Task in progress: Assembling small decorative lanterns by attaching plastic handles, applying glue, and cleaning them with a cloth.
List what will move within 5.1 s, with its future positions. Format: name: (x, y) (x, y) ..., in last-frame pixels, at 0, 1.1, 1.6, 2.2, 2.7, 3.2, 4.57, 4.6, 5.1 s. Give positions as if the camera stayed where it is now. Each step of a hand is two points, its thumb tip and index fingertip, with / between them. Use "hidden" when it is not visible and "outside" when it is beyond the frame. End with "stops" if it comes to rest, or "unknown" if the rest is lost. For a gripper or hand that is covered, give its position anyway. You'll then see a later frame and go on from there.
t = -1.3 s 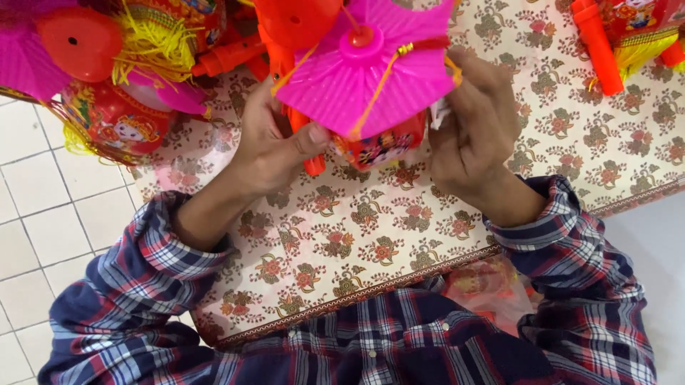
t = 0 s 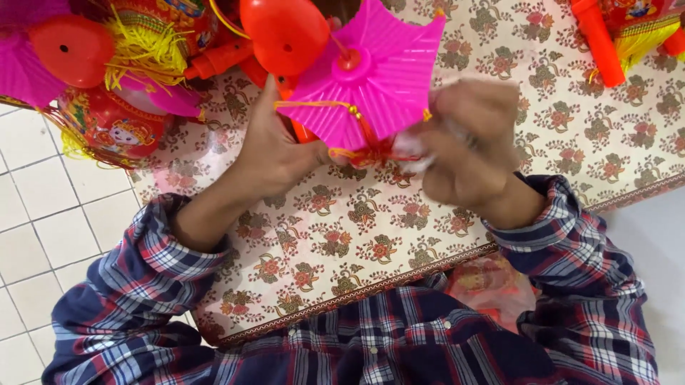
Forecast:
red lantern with pink roof and red handle: (359, 86) (314, 81) (326, 75) (349, 82) (357, 88) (321, 71) (332, 91) (331, 90) (340, 83)
crumpled white cloth: (420, 148) (416, 122) (411, 130) (403, 147) (436, 120) (390, 141) (423, 137) (423, 133) (401, 121)
left hand: (347, 150)/(325, 68) (294, 125)/(301, 90) (306, 131)/(308, 83) (342, 138)/(328, 107) (328, 147)/(326, 107) (290, 109)/(285, 76) (303, 155)/(301, 145) (304, 154)/(303, 142) (291, 115)/(306, 60)
right hand: (418, 127)/(410, 110) (396, 145)/(409, 112) (392, 138)/(412, 118) (398, 192)/(462, 156) (411, 124)/(420, 106) (381, 144)/(391, 149) (391, 137)/(412, 115) (389, 133)/(413, 107) (406, 126)/(403, 111)

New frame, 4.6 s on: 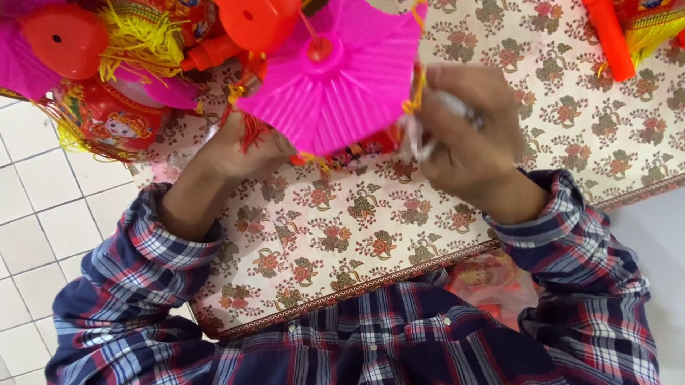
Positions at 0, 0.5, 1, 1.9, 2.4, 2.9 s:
red lantern with pink roof and red handle: (332, 83) (341, 76) (319, 81) (339, 88) (312, 85) (359, 109)
crumpled white cloth: (426, 128) (403, 116) (385, 110) (432, 107) (397, 143) (429, 139)
left hand: (304, 149)/(303, 137) (290, 110)/(306, 52) (272, 65)/(308, 75) (300, 145)/(318, 54) (286, 128)/(282, 63) (337, 153)/(324, 55)
right hand: (390, 128)/(415, 102) (408, 121)/(405, 106) (392, 151)/(399, 107) (389, 128)/(405, 96) (393, 138)/(407, 125) (427, 155)/(447, 135)

